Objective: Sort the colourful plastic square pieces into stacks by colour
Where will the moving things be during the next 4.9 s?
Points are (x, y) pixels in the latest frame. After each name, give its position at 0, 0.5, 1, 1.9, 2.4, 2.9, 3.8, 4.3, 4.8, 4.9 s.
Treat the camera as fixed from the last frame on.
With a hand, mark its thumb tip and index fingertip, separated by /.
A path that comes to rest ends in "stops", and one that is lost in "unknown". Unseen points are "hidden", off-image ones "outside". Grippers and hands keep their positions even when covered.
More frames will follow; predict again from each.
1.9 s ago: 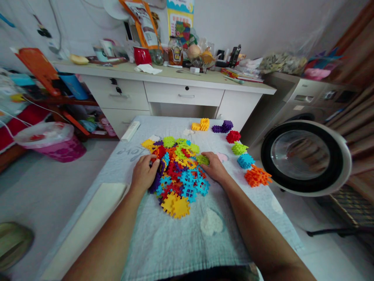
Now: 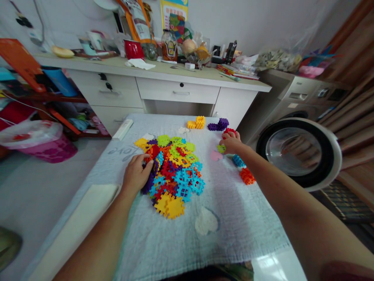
lime green plastic square piece: (190, 147) (190, 147) (190, 147) (190, 147) (189, 145) (199, 146) (220, 146) (221, 148) stops
lime green plastic square frame: hidden hidden (180, 151) (180, 151) (180, 151) (180, 151) (180, 151) (180, 151) (194, 159) (193, 158)
right hand: (224, 153)/(219, 147) (222, 145)/(219, 136) (211, 149)/(206, 147) (223, 151)/(219, 147) (192, 151)/(191, 141) (202, 147)/(200, 145) (224, 150)/(217, 143) (225, 148)/(219, 146) (197, 165)/(190, 158) (199, 161)/(193, 159)

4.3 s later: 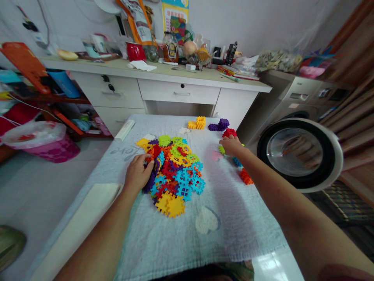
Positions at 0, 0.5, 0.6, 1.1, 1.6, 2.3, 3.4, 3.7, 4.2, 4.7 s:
lime green plastic square frame: (181, 151) (195, 159) (193, 158) (203, 156) (203, 156) (223, 149) (224, 149) (224, 149) (224, 149) hidden
yellow plastic square frame: hidden hidden hidden (186, 162) (186, 162) (186, 162) (188, 160) (197, 151) (199, 153) (202, 134)
right hand: (225, 149)/(220, 146) (198, 165)/(191, 158) (199, 161)/(194, 159) (204, 156)/(203, 148) (204, 161)/(203, 153) (226, 150)/(223, 148) (191, 155)/(189, 154) (201, 148)/(198, 147) (197, 156)/(200, 148) (203, 138)/(202, 129)

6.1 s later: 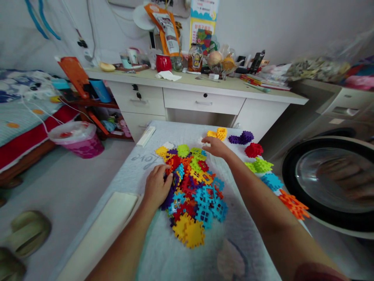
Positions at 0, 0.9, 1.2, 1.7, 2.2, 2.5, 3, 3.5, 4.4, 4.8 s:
lime green plastic square piece: (197, 151) (215, 159) (219, 162) (219, 164) (244, 161) (249, 166) (249, 166) (250, 167) (250, 167) hidden
lime green plastic square piece: hidden (199, 158) (199, 158) (199, 158) (199, 158) (199, 158) (199, 158) (200, 158) (213, 159) (248, 162)
right hand: (204, 147)/(200, 143) (220, 154)/(216, 153) (220, 163)/(221, 155) (225, 170)/(217, 161) (247, 167)/(240, 156) (253, 171)/(246, 161) (241, 167)/(236, 155) (200, 163)/(202, 158) (214, 166)/(212, 155) (253, 167)/(244, 158)

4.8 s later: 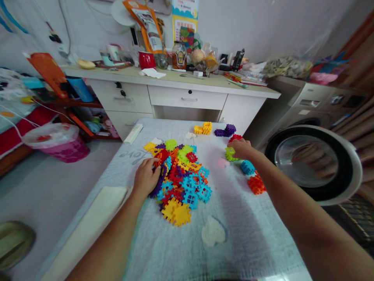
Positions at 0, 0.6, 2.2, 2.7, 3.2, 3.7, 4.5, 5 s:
red plastic square piece: (191, 157) (191, 157) (237, 136) stops
lime green plastic square piece: (188, 149) (188, 149) (188, 149) (188, 149) (188, 149) (190, 148) (206, 161) (209, 162)
right hand: (235, 156)/(227, 148) (230, 157)/(224, 148) (238, 140)/(235, 133) (240, 139)/(236, 131) (197, 151)/(195, 146) (191, 152)/(189, 143) (207, 163)/(203, 157) (210, 168)/(207, 160)

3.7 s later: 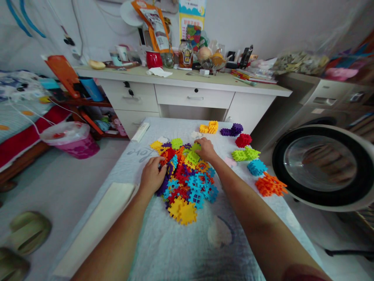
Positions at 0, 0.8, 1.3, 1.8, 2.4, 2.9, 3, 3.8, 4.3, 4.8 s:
lime green plastic square piece: (196, 147) (212, 160) (215, 162) (237, 149) (237, 154) (239, 154) (239, 154) (239, 154) hidden hidden
lime green plastic square piece: (193, 158) (193, 158) (193, 158) (193, 158) (193, 158) (193, 161) (192, 159) (213, 158) (231, 150) (239, 153)
left hand: (165, 165)/(166, 160) (165, 165)/(166, 160) (165, 165)/(166, 160) (165, 165)/(166, 160) (165, 165)/(166, 160) (165, 161)/(167, 161) (168, 162)/(169, 160) (172, 165)/(169, 158) (184, 191)/(180, 164) (180, 221)/(186, 173)
right hand: (197, 151)/(194, 142) (213, 162)/(209, 156) (216, 167)/(213, 159) (241, 154)/(230, 145) (241, 155)/(232, 145) (195, 162)/(195, 158) (195, 162)/(195, 158) (213, 161)/(213, 151) (234, 155)/(228, 146) (245, 155)/(237, 146)

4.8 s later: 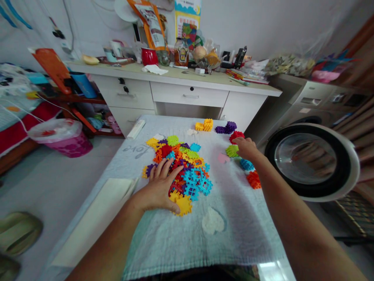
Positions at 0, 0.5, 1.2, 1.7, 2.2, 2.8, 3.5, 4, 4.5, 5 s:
light blue plastic square piece: (205, 186) (200, 179) (195, 165) (199, 169) (209, 167) (211, 175) (254, 155) (249, 160) stops
left hand: (176, 212)/(182, 168) (180, 202)/(181, 163) (178, 168)/(172, 154) (169, 160)/(160, 147) (162, 158)/(160, 152) (160, 157)/(158, 153) (161, 157)/(159, 154) stops
right hand: (238, 151)/(231, 143) (194, 191)/(197, 161) (191, 165)/(194, 154) (196, 175)/(197, 164) (211, 170)/(205, 167) (211, 182)/(207, 172) (256, 160)/(246, 153) (257, 161)/(246, 152) (206, 173)/(202, 163) (202, 174)/(200, 160)

